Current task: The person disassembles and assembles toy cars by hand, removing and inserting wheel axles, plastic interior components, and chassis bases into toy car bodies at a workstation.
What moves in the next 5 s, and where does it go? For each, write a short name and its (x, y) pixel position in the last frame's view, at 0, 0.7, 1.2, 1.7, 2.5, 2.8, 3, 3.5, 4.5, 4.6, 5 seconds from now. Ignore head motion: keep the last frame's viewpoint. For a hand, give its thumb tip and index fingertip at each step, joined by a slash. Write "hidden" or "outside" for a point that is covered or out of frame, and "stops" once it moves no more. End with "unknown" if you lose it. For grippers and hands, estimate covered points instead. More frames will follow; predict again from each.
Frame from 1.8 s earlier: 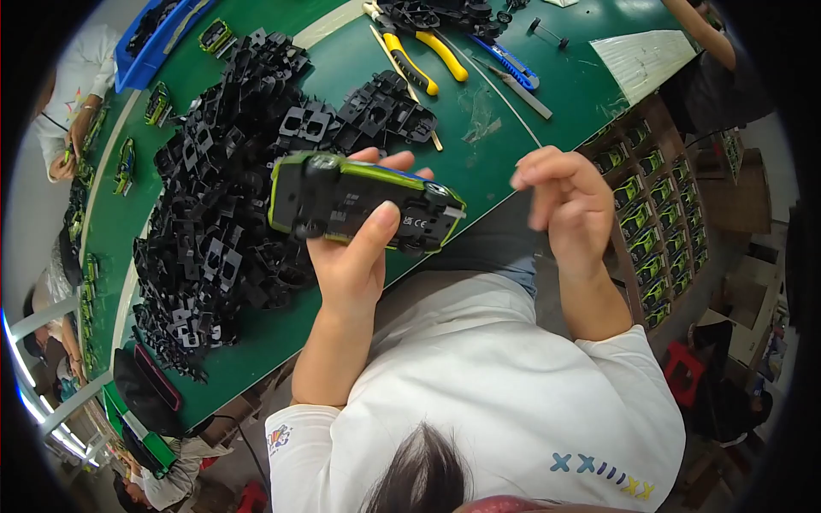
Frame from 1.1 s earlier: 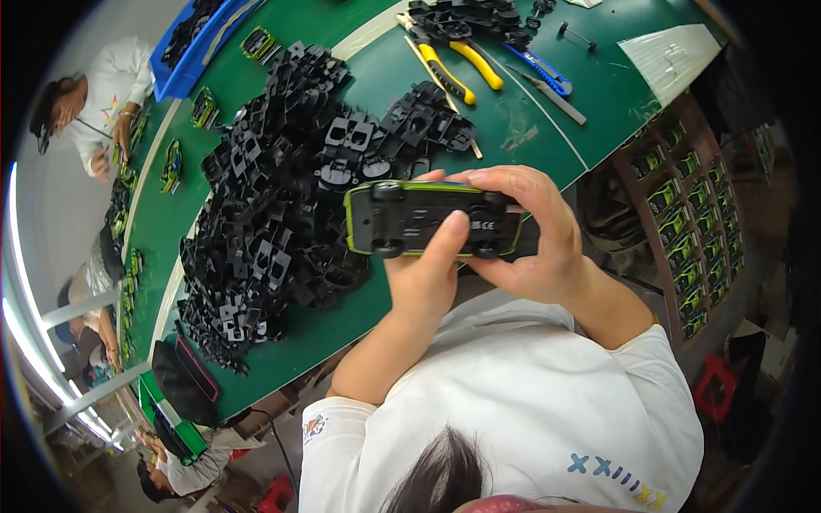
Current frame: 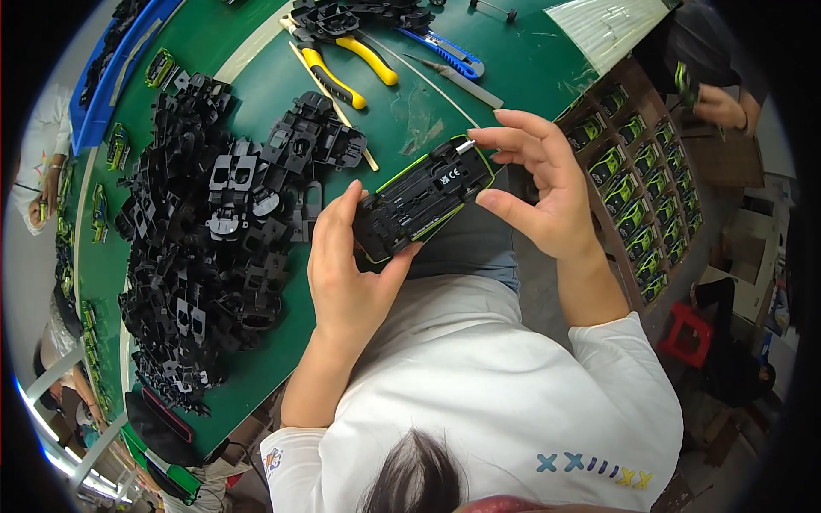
green toy car body: (423, 199) (423, 195) (429, 190) (430, 188) (431, 187) (433, 185) (424, 182) (416, 182) (431, 185) stops
black chassis base: (423, 201) (423, 196) (429, 192) (430, 188) (431, 187) (433, 186) (426, 183) (416, 182) (431, 185) stops
left hand: (403, 242)/(360, 179) (398, 239)/(352, 184) (418, 232)/(380, 173) stops
right hand: (479, 199)/(499, 115) (453, 190)/(481, 127) (453, 183)/(474, 127) (461, 176)/(479, 136) (459, 146)/(479, 92) (464, 210)/(473, 133) (446, 278)/(436, 183) (441, 284)/(429, 180) (480, 146)/(484, 115) (480, 146)/(484, 115) (472, 155)/(484, 107)

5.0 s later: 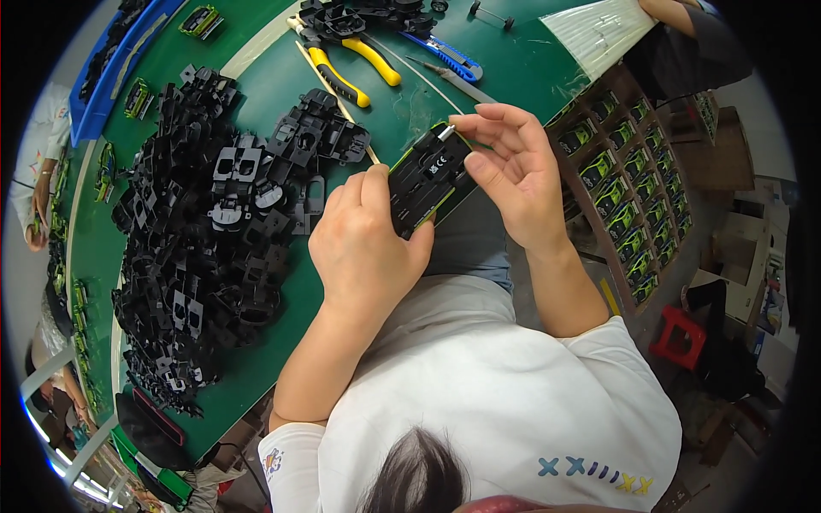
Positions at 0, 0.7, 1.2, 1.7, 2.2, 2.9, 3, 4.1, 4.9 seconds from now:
green toy car body: (426, 182) (409, 249) (393, 246) (386, 241) (389, 239) (368, 233) (375, 233) (382, 254) (386, 247)
black chassis base: (427, 183) (413, 253) (399, 247) (392, 244) (396, 241) (401, 232) (450, 186) (514, 46) (514, 46)
axle with two black wheels: hidden hidden hidden hidden hidden (390, 192) (391, 191) (402, 214) (487, 96)
left hand: (416, 219)/(382, 171) (331, 218)/(434, 228) (345, 226)/(417, 236) (339, 221)/(412, 228) (339, 219)/(410, 222) (326, 215)/(400, 210) (321, 216)/(394, 209) (322, 220)/(408, 219) (319, 218)/(412, 219)
right hand: (470, 156)/(482, 111) (411, 249)/(391, 157) (410, 176)/(384, 162) (400, 162)/(378, 157) (379, 184)/(381, 149) (412, 130)/(401, 106) (503, 76)/(477, 68) (431, 219)/(373, 193) (476, 142)/(470, 47)

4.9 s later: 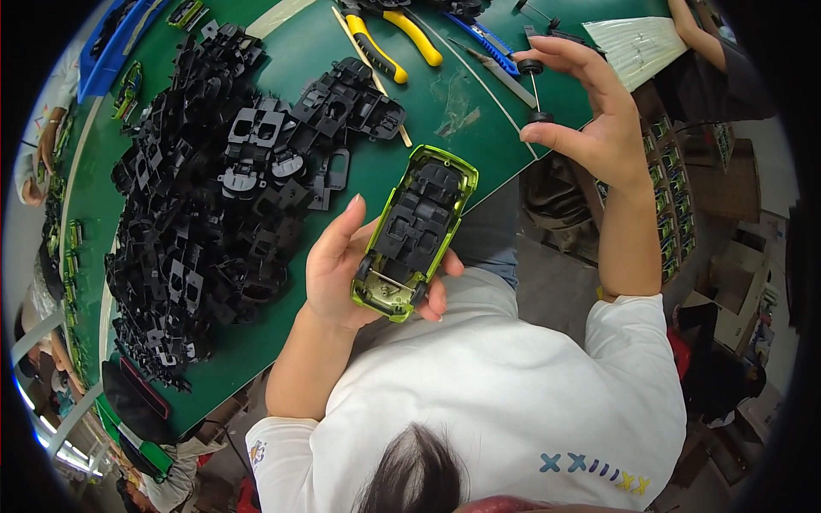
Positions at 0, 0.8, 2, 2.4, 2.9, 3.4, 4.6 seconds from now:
axle with two black wheels: (535, 92) (496, 139) (478, 144) (476, 144) (517, 22) (502, 12) (502, 12)
left hand: (347, 192)/(445, 206) (397, 227)/(436, 200) (402, 224)/(437, 208) (405, 230)/(436, 209) (379, 227)/(428, 207) (369, 220)/(422, 201) (371, 208)/(435, 207)
right hand: (522, 137)/(531, 42) (493, 175)/(490, 102) (480, 178)/(474, 115) (479, 176)/(472, 116) (498, 41)/outside (547, 5)/outside outside

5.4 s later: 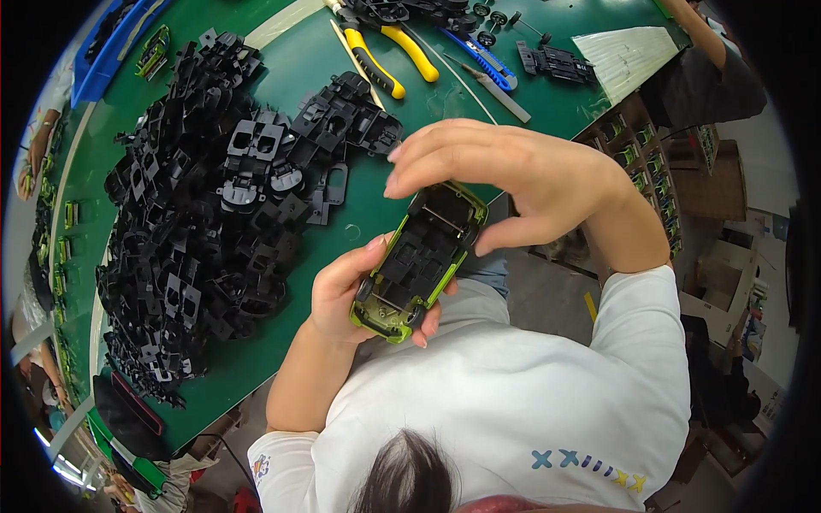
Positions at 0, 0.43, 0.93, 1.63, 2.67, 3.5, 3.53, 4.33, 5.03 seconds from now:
green toy car body: (419, 262) (419, 264) (418, 259) (421, 253) (402, 263) (420, 270) (421, 270) (414, 275) (417, 261)
black chassis base: (557, 63) (557, 63) (557, 63) (577, 68) (436, 287) (432, 270) (433, 269) (425, 277) (427, 259)
left hand: (373, 232)/(443, 236) (376, 234)/(442, 239) (369, 235)/(439, 234) (371, 222)/(448, 229) (349, 201)/(457, 232) (353, 197)/(460, 237) (352, 197)/(460, 237) (353, 204)/(457, 243) (395, 249)/(451, 237)
right hand: (479, 240)/(404, 189) (479, 254)/(403, 195) (494, 236)/(428, 162) (595, 110)/(586, 56) (483, 292)/(430, 239) (484, 262)/(425, 234) (485, 262)/(425, 234) (462, 283)/(435, 279) (476, 268)/(447, 212)

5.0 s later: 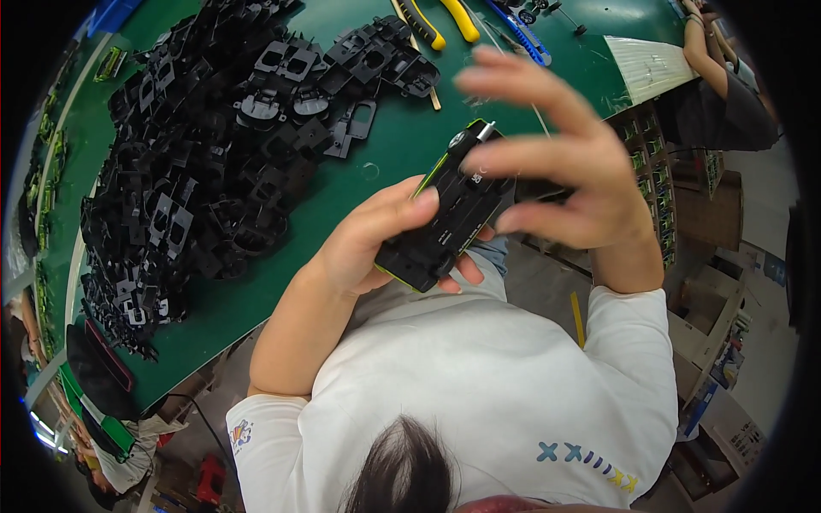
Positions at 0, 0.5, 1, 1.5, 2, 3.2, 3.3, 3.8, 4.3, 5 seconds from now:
green toy car body: (444, 208) (455, 217) (452, 221) (434, 203) (425, 196) (412, 183) (412, 184) (407, 183) (410, 179) (408, 171)
black chassis base: (449, 212) (460, 221) (453, 224) (435, 203) (425, 196) (412, 183) (412, 184) (407, 183) (410, 179) (408, 171)
left hand: (428, 186)/(477, 193) (458, 240)/(462, 194) (455, 241)/(452, 204) (446, 210)/(442, 188) (443, 203)/(432, 172) (422, 182)/(420, 155) (422, 182)/(417, 155) (420, 181)/(417, 156) (414, 162)/(424, 153) (413, 155)/(414, 154)
right hand: (510, 218)/(492, 154) (489, 181)/(473, 136) (465, 202)/(461, 156) (514, 241)/(531, 144) (530, 308)/(500, 174) (545, 347)/(476, 233) (545, 336)/(477, 218) (535, 354)/(483, 245) (457, 251)/(461, 175) (427, 235)/(432, 167)

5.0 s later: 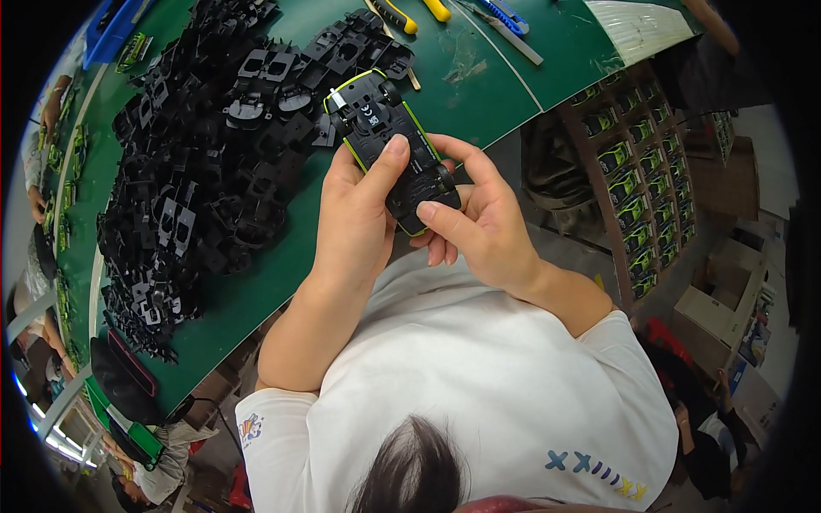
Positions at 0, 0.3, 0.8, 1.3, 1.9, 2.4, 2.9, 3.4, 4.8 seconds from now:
green toy car body: (394, 153) (390, 147) (378, 149) (425, 193) (438, 246) (436, 241) (432, 169) (498, 46) (439, 76)
black chassis base: (394, 153) (390, 147) (378, 151) (429, 199) (451, 253) (447, 246) (434, 171) (499, 44) (444, 69)
cardboard tray with plastic insert: hidden hidden hidden hidden hidden hidden hidden outside (250, 456)
left hand: (394, 136)/(399, 137) (395, 136)/(392, 130) (394, 138)/(381, 117) (282, 197)/(402, 164) (461, 248)/(452, 211) (460, 242)/(451, 211) (444, 155)/(419, 125) (325, 353)/(335, 355) (299, 450)/(302, 449)
right hand: (419, 213)/(421, 148) (416, 207)/(418, 139) (428, 197)/(436, 121) (500, 166)/(481, 146) (489, 213)/(466, 191) (484, 202)/(465, 185) (440, 140)/(437, 116) (516, 24)/(514, 32) outside

